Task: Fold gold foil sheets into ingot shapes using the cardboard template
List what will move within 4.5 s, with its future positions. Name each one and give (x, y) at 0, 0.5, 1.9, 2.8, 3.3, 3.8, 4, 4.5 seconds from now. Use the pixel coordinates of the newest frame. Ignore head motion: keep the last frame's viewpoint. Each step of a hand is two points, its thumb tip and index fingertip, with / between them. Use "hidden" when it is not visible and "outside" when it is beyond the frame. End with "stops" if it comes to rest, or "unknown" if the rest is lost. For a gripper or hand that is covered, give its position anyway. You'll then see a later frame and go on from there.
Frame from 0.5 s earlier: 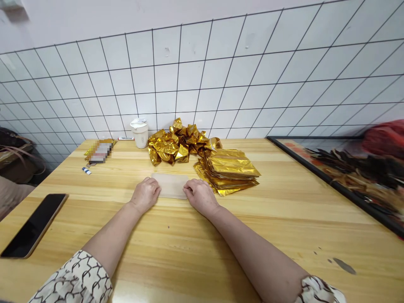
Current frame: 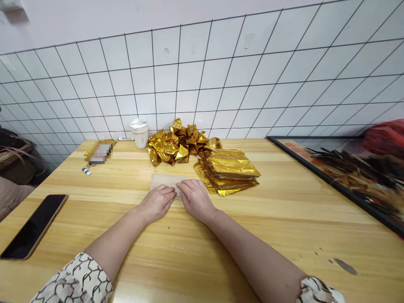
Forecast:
left hand: (172, 197)/(178, 197) (171, 197)/(176, 198) (152, 184)/(155, 179) (152, 185)/(159, 174) (154, 185)/(161, 186) (172, 199)/(174, 189) (177, 203)/(177, 189) (175, 202)/(179, 189)
right hand: (180, 190)/(174, 187) (176, 197)/(167, 188) (186, 187)/(184, 181) (187, 188)/(180, 176) (184, 192)/(176, 190) (183, 193)/(175, 190) (182, 195)/(173, 187) (177, 198)/(168, 185)

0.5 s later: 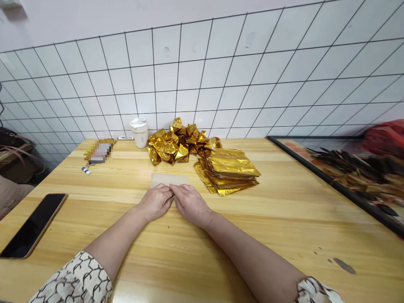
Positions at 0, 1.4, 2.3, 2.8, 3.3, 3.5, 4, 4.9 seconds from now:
gold foil sheet with tan paper back: (170, 182) (170, 186) (171, 186) (169, 188) (174, 189) (174, 189) (173, 190) (170, 189)
left hand: (170, 197)/(176, 197) (152, 184)/(155, 178) (152, 184)/(159, 173) (153, 185)/(161, 185) (172, 198)/(174, 188) (176, 203)/(177, 189) (175, 201)/(179, 189) (160, 187)/(161, 189)
right hand: (176, 196)/(167, 188) (186, 186)/(184, 180) (187, 188)/(180, 175) (184, 192)/(176, 189) (183, 193)/(175, 189) (182, 194)/(173, 187) (177, 197)/(168, 184) (181, 186)/(181, 188)

